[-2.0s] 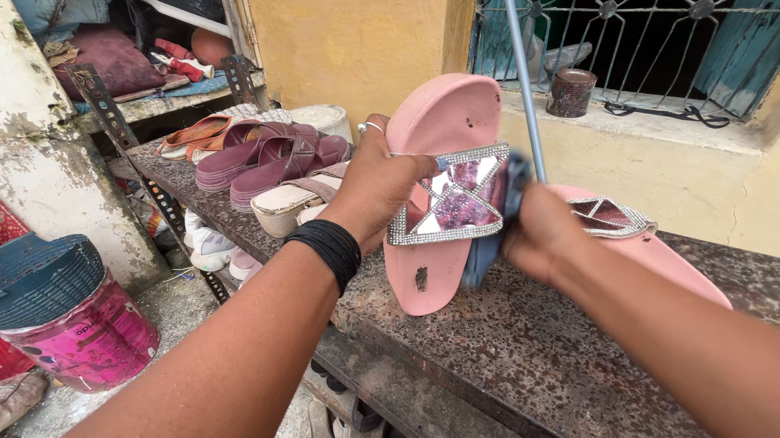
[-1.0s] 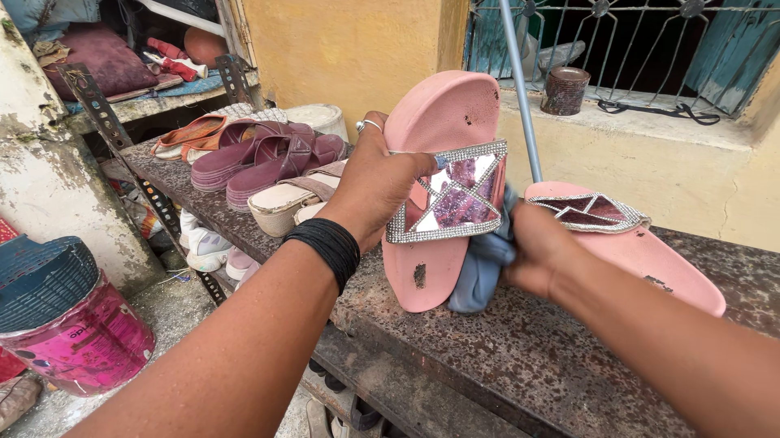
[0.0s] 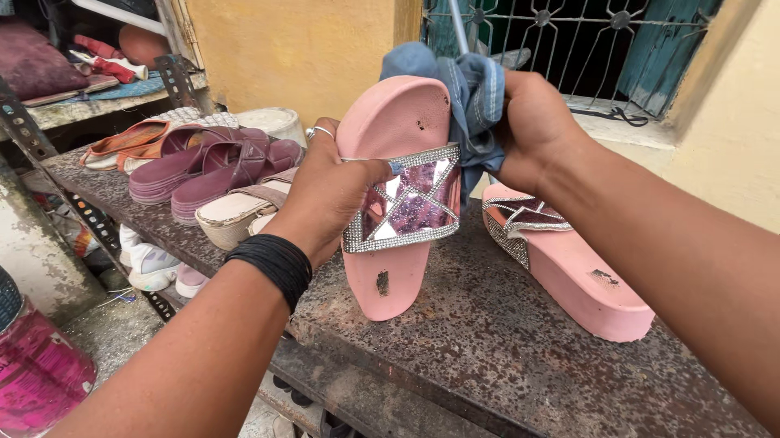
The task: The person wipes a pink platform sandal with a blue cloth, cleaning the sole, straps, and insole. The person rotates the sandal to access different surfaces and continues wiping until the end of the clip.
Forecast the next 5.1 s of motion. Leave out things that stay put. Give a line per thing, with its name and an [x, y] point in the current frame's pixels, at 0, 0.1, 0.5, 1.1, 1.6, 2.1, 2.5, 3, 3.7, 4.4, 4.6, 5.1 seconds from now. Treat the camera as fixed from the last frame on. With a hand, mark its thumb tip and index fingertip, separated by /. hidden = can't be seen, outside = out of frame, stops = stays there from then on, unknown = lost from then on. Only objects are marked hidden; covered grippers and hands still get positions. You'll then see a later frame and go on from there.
pink platform sandal with rhinestone strap: [397, 197] [402, 197] [398, 197] [396, 197] [395, 198] [403, 197] [413, 210] [411, 198] [404, 196] stops
blue cloth: [469, 103] [479, 147] [467, 204] [448, 269] [459, 229] [478, 158] [367, 36] [475, 158] [471, 178] [427, 50] [423, 55] [450, 85]
left hand: [390, 168]/[365, 139] [391, 170]/[368, 141] [390, 169]/[365, 137] [386, 173]/[360, 140] [383, 174]/[359, 141] [392, 173]/[368, 143] [414, 160]/[411, 140] [403, 173]/[374, 140] [393, 167]/[358, 137] [406, 147]/[381, 137] [407, 146]/[374, 111] [417, 154]/[370, 109]
right hand: [487, 89]/[470, 96] [478, 124]/[466, 133] [457, 141]/[437, 147] [446, 219]/[426, 220] [437, 167]/[412, 163] [473, 116]/[464, 108] [376, 113]/[353, 102] [463, 118]/[446, 123] [468, 141]/[455, 138] [407, 87]/[407, 66] [423, 72]/[425, 63] [442, 134]/[446, 117]

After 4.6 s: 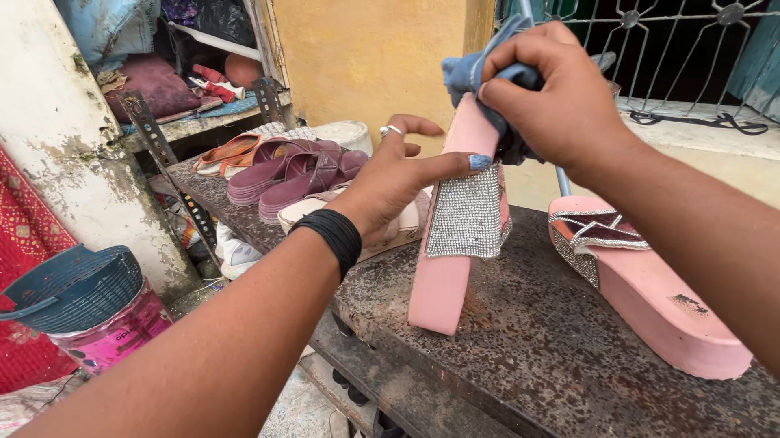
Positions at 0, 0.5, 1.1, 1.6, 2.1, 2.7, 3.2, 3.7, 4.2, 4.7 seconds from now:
pink platform sandal with rhinestone strap: [458, 213] [458, 212] [470, 224] [455, 220] [448, 220] [465, 223] [459, 222] [470, 226] [485, 231] [454, 226]
blue cloth: [487, 75] [513, 104] [507, 65] [492, 91] [464, 121] [493, 84] [494, 95] [519, 83] [526, 69] [484, 132]
left hand: [467, 162]/[438, 128] [477, 170]/[433, 126] [508, 211]/[461, 124] [487, 196]/[445, 124] [475, 186]/[430, 127] [502, 205]/[452, 124] [492, 196]/[450, 125] [509, 207]/[460, 122] [519, 229]/[480, 118] [483, 190]/[444, 123]
right hand: [486, 92]/[490, 83] [503, 151]/[508, 135] [504, 87]/[501, 65] [474, 99]/[479, 68] [463, 146]/[461, 119] [480, 84]/[479, 74] [484, 111]/[488, 88] [507, 90]/[520, 69] [520, 78]/[528, 52] [479, 178]/[482, 145]

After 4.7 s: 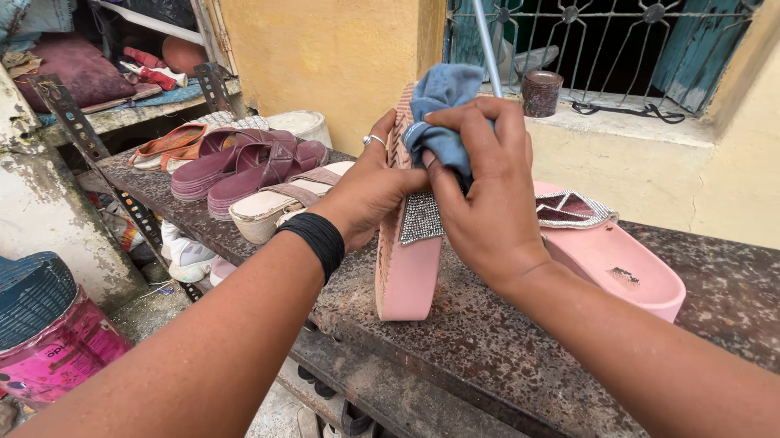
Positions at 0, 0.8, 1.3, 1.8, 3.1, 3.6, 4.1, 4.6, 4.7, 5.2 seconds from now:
pink platform sandal with rhinestone strap: [413, 209] [434, 207] [444, 211] [422, 208] [441, 205] [434, 207] [416, 208] [457, 208] [463, 206] [431, 194]
blue cloth: [439, 112] [472, 70] [471, 65] [450, 98] [464, 58] [461, 66] [433, 98] [479, 67] [499, 82] [501, 98]
left hand: [439, 172]/[400, 106] [469, 189]/[421, 110] [474, 204]/[444, 100] [458, 170]/[421, 111] [472, 189]/[433, 112] [472, 187]/[423, 117] [447, 157]/[410, 112] [490, 203]/[455, 105] [480, 211]/[472, 108] [452, 134]/[427, 87]
right hand: [435, 159]/[437, 126] [466, 85]/[472, 57] [466, 65]/[463, 52] [449, 133]/[447, 100] [468, 67]/[461, 39] [469, 76]/[461, 45] [433, 140]/[424, 102] [487, 60]/[472, 56] [495, 61]/[478, 67] [474, 41]/[466, 44]

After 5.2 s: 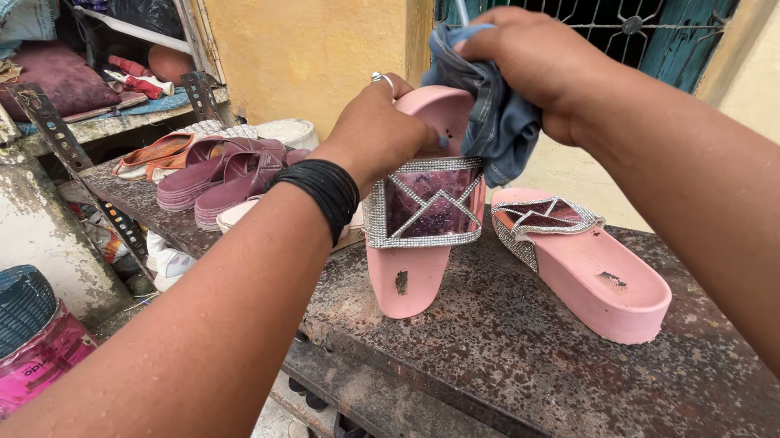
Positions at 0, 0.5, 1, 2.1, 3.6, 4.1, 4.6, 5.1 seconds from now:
pink platform sandal with rhinestone strap: [422, 202] [419, 203] [406, 203] [407, 199] [423, 288] [421, 288] [425, 289] [428, 289]
blue cloth: [490, 107] [497, 140] [479, 195] [486, 200] [444, 239] [467, 247] [422, 242] [418, 236]
left hand: [442, 143]/[417, 95] [428, 144]/[414, 112] [408, 140]/[388, 108] [415, 184]/[357, 109] [408, 270]/[402, 233] [393, 248]/[390, 240] [404, 254]/[390, 253] [407, 253]/[394, 243]
right hand: [464, 52]/[456, 54] [494, 116]/[482, 96] [478, 159]/[459, 135] [489, 163]/[471, 132] [443, 237]/[430, 221] [469, 239]/[441, 240] [426, 239]/[401, 231] [420, 234]/[402, 221]

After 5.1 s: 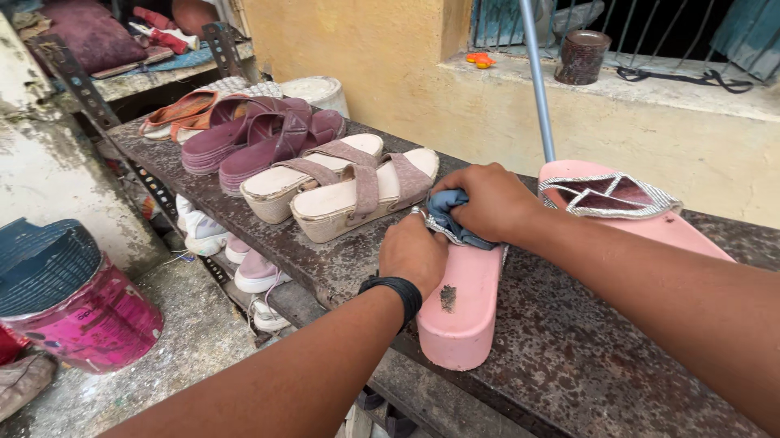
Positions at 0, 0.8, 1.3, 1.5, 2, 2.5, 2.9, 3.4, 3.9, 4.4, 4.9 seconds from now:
blue cloth: [453, 217] [473, 225] [466, 223] [458, 221] [459, 231] [473, 262] [455, 239] [457, 234] [469, 255] [462, 227] [445, 224]
left hand: [441, 235]/[426, 224] [438, 237]/[423, 236] [431, 233]/[423, 232] [427, 235]/[421, 233] [428, 235]/[422, 234] [427, 235]/[423, 232] [425, 234]/[420, 235] [427, 233]/[423, 234] [430, 234]/[424, 230] [436, 235]/[426, 208] [426, 236]/[418, 224]
right hand: [456, 215]/[435, 199] [475, 217]/[450, 207] [468, 210]/[451, 199] [470, 212]/[448, 199] [465, 219]/[448, 203] [470, 246]/[447, 223] [460, 231]/[445, 206] [461, 223]/[450, 202] [476, 243]/[448, 217] [473, 223]/[456, 204] [460, 232]/[452, 210]

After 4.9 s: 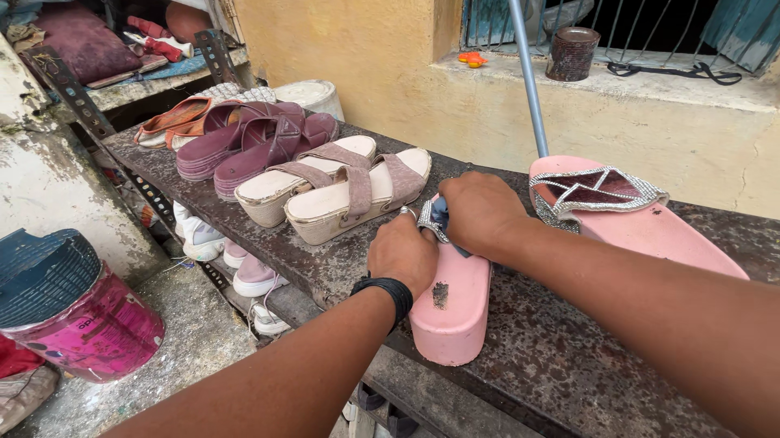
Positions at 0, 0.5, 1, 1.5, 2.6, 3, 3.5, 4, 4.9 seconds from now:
blue cloth: [444, 219] [465, 259] [464, 244] [448, 219] [463, 255] [453, 228] [465, 251] [468, 264] [462, 246]
right hand: [458, 227]/[450, 205] [456, 240]/[458, 225] [460, 226]/[459, 215] [459, 215]/[444, 200] [456, 233]/[448, 217] [454, 218]/[443, 199] [459, 221]/[450, 208] [462, 234]/[457, 218] [456, 226]/[444, 205]

